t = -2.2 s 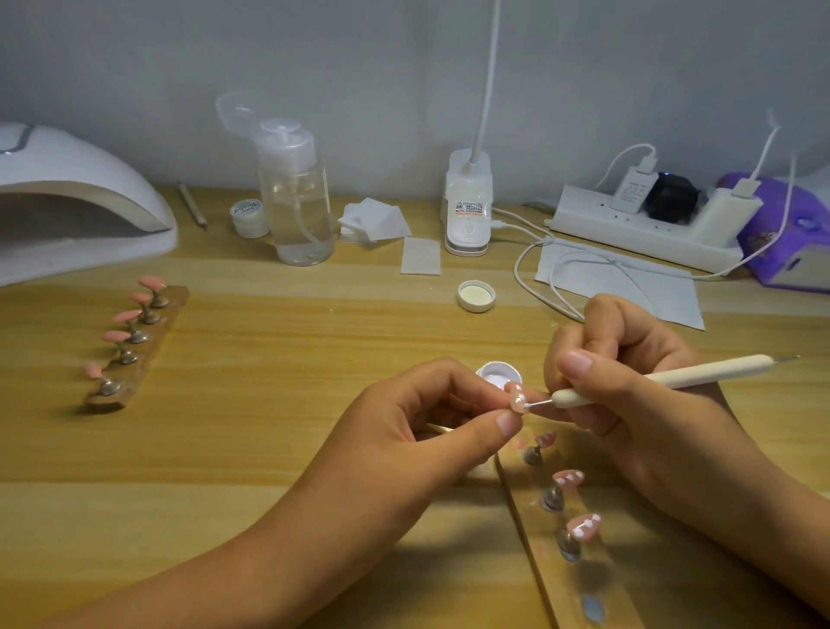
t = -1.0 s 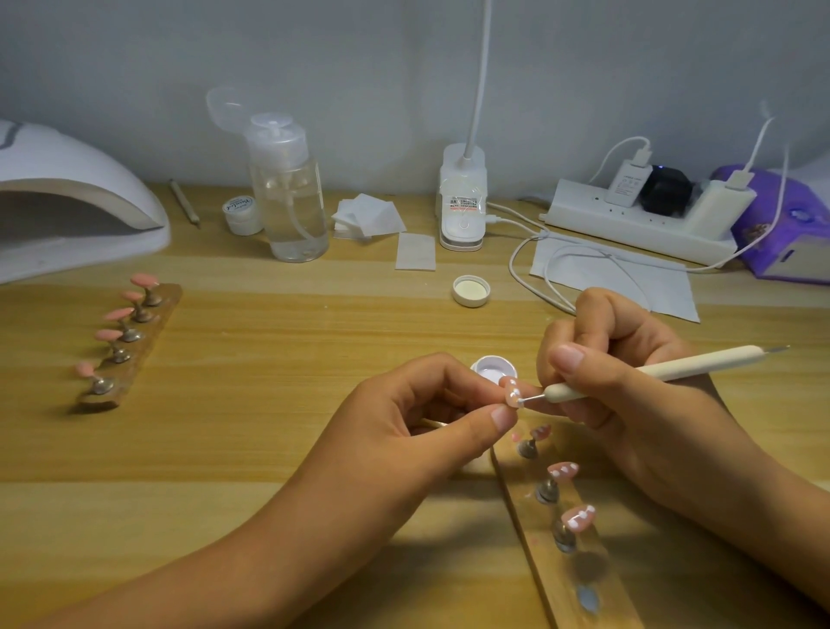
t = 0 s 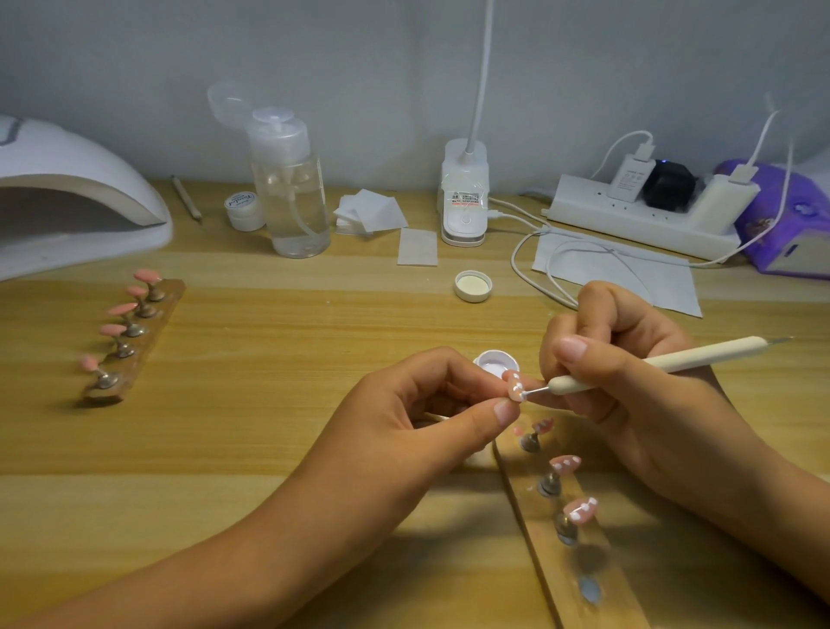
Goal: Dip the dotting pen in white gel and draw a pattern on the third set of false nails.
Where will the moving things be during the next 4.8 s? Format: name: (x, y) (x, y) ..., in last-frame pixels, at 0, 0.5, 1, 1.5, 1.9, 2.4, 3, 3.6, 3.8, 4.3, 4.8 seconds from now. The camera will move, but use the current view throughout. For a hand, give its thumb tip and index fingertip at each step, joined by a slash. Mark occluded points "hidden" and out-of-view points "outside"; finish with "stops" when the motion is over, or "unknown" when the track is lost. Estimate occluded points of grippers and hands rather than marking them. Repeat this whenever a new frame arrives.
cream dotting pen: (658, 364) (640, 301) (582, 312) (682, 341) (670, 357) (665, 364) (664, 364) (671, 352) (668, 355) (664, 355) (657, 342)
pink false nail on metal stand: (515, 386) (470, 336) (474, 342) (508, 381) (518, 392) (521, 395) (520, 394) (525, 398) stops
left hand: (525, 420)/(523, 406) (480, 368)/(486, 355) (479, 368)/(487, 356) (511, 407)/(520, 399) (520, 420)/(527, 410) (526, 422)/(530, 416) (524, 422)/(527, 418) (524, 420)/(535, 416) (524, 423)/(532, 417) stops
right hand: (563, 349)/(604, 367) (553, 316)/(536, 313) (516, 340)/(500, 353) (574, 321)/(617, 331) (567, 343)/(603, 363) (562, 353)/(598, 367) (557, 351)/(594, 369) (569, 341)/(604, 355) (562, 345)/(597, 359) (564, 349)/(602, 364) (567, 329)/(601, 347)

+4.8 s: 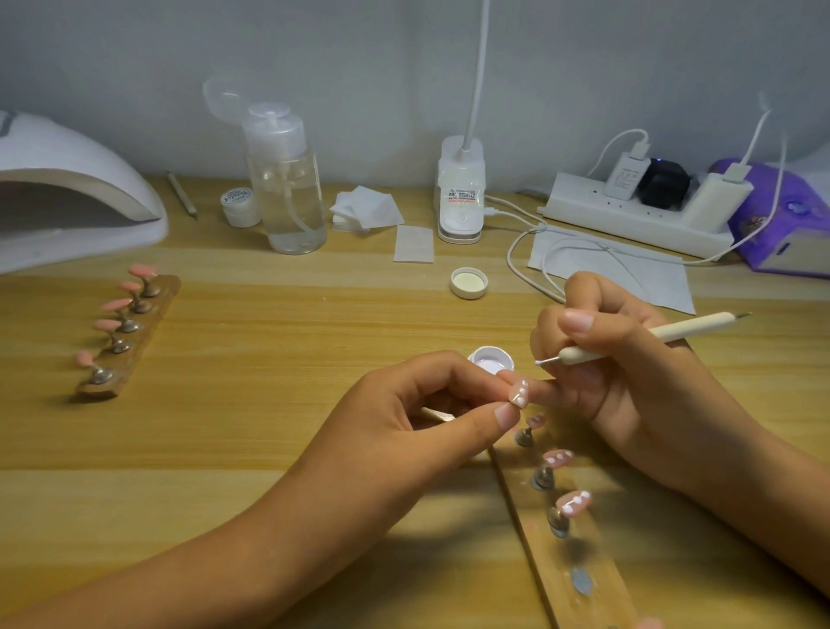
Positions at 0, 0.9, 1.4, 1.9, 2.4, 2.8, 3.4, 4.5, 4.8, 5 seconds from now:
cream dotting pen: (648, 337) (659, 307) (661, 264) (590, 293) (561, 309) (668, 317) (672, 336) (662, 342) stops
pink false nail on metal stand: (520, 393) (616, 580) (596, 568) stops
large pink false nail on metal stand: (650, 624) (650, 624) outside (572, 498) (504, 366) (515, 371) (529, 392) stops
left hand: (520, 419)/(525, 417) (616, 576)/(593, 573) (606, 618)/(601, 606) unknown
right hand: (560, 324)/(594, 342) (585, 263)/(607, 298) (590, 268)/(566, 253) (519, 332)/(513, 319) (503, 350)/(494, 346) (556, 305)/(585, 301) (578, 315)/(616, 344) (566, 330)/(603, 346) (561, 331)/(598, 347) (559, 334)/(600, 351)

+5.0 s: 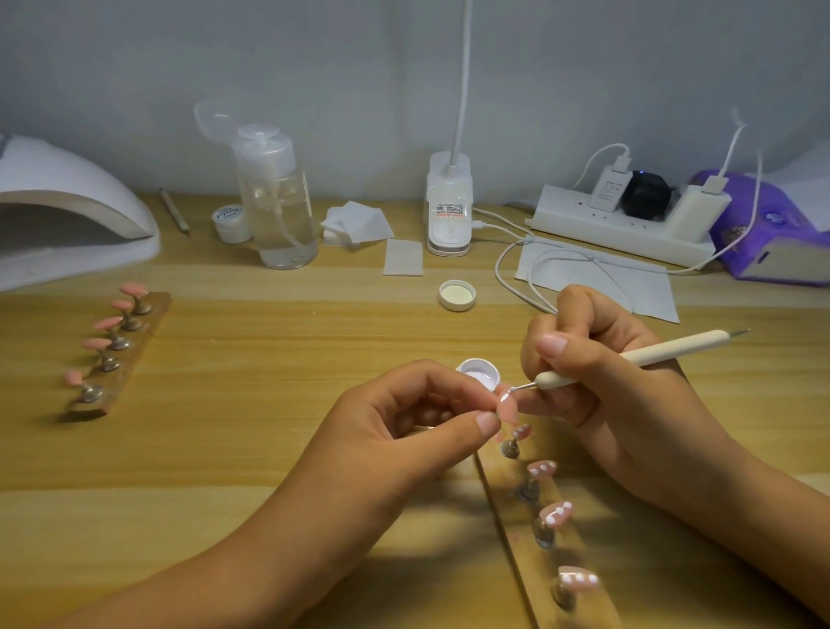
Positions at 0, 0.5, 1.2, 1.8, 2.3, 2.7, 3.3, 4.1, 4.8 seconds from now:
cream dotting pen: (632, 359) (629, 359) (628, 359) (565, 304) (592, 294) (645, 351) (634, 355) (632, 362) (630, 362)
large pink false nail on metal stand: (507, 405) (507, 405) (507, 408) (446, 345) (465, 361) (502, 396) stops
left hand: (503, 431)/(507, 419) (502, 429)/(508, 421) (503, 433)/(509, 419) (456, 372)/(452, 352) (464, 388)/(476, 375) (495, 423)/(506, 417) stops
right hand: (538, 348)/(577, 364) (535, 345)/(576, 363) (539, 348)/(573, 365) (505, 340)/(487, 339) (525, 327)/(507, 321) (559, 330)/(584, 353) (549, 345)/(587, 365) (539, 351)/(575, 368) (540, 351)/(575, 367)

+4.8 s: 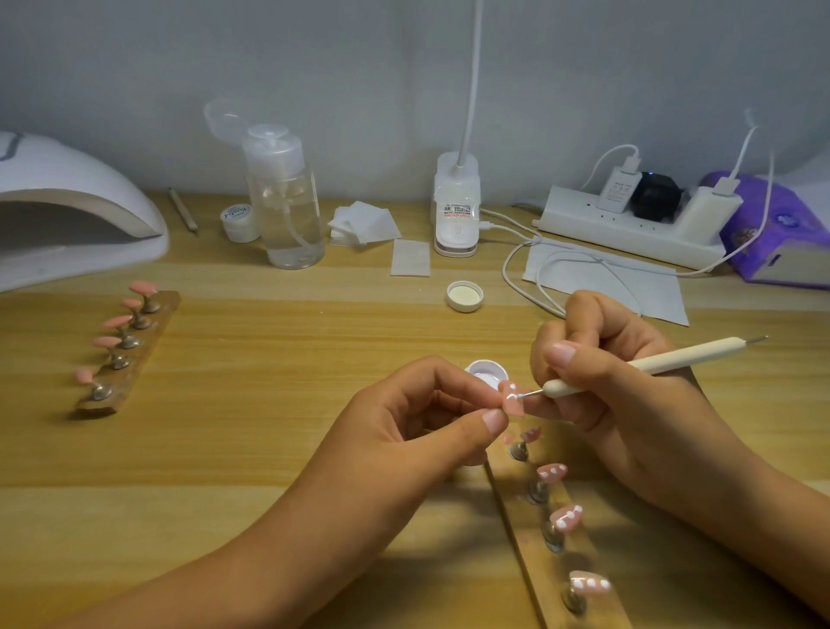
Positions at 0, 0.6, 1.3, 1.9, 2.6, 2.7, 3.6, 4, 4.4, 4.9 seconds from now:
cream dotting pen: (645, 366) (642, 367) (648, 337) (570, 316) (649, 311) (659, 335) (645, 368) stops
large pink false nail on metal stand: (512, 398) (512, 399) (494, 377) (466, 355) (478, 364) (491, 376) (512, 400) stops
left hand: (510, 428)/(519, 420) (511, 428)/(517, 422) (498, 405)/(501, 394) (468, 381)/(477, 371) (484, 397)/(491, 377) (502, 408)/(502, 389) (516, 433)/(516, 425) stops
right hand: (552, 353)/(588, 370) (550, 356)/(584, 376) (566, 302)/(559, 316) (508, 351)/(492, 355) (551, 315)/(574, 307) (560, 338)/(595, 325) (547, 353)/(588, 375) stops

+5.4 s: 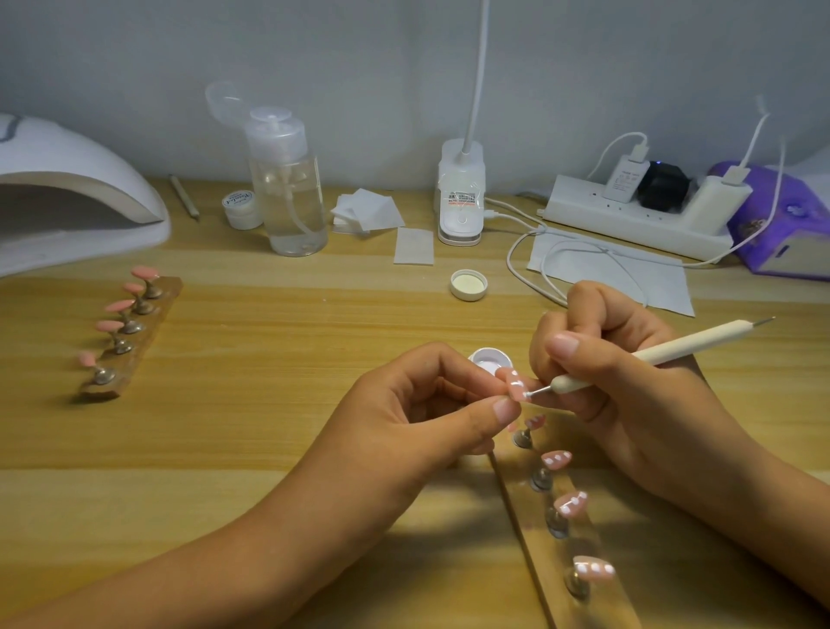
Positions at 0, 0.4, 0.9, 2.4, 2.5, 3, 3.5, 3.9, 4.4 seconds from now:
cream dotting pen: (652, 354) (638, 299) (570, 308) (647, 350) (646, 350) (647, 346) stops
large pink false nail on metal stand: (515, 385) (501, 367) (470, 338) (512, 380) (512, 380) (513, 381) (516, 384) (516, 385) (523, 391)
left hand: (520, 418)/(522, 408) (515, 400)/(507, 378) (483, 371)/(482, 352) (513, 411)/(519, 401) (514, 410)/(520, 399) (516, 412)/(523, 402) (519, 417)/(525, 407) (518, 416)/(524, 406) (528, 423)/(530, 409)
right hand: (554, 344)/(596, 366) (557, 305)/(541, 304) (508, 343)/(491, 348) (561, 338)/(601, 356) (561, 338)/(601, 356) (566, 329)/(604, 350) (560, 329)/(602, 349) (562, 337)/(600, 351) (562, 323)/(598, 346)

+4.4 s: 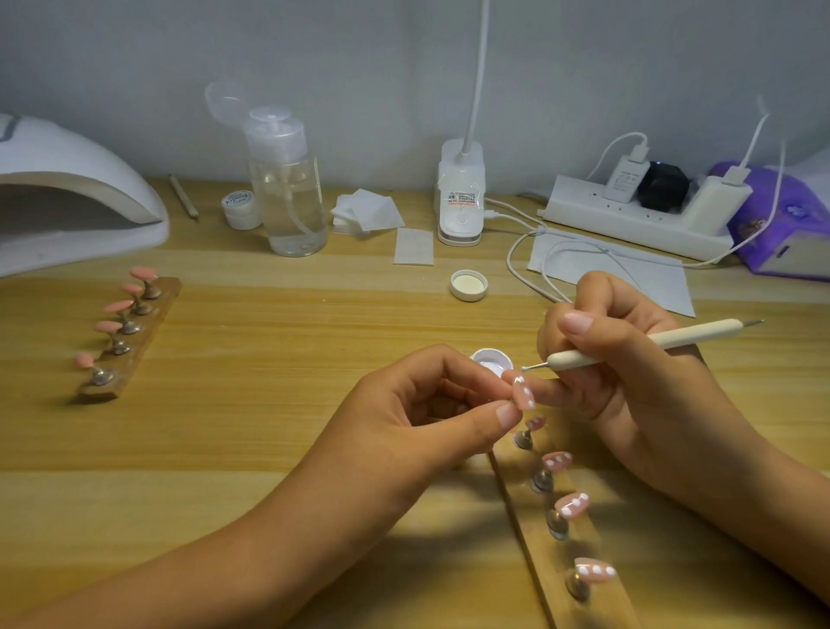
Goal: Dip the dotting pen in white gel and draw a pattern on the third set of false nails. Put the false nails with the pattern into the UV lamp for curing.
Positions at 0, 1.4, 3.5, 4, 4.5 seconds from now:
cream dotting pen: (645, 344) (658, 309) (601, 377) stops
large pink false nail on metal stand: (523, 392) (610, 600) outside stops
left hand: (529, 424)/(531, 410) (647, 618)/(616, 605) unknown
right hand: (563, 324)/(599, 347) (589, 260)/(619, 298) outside outside outside

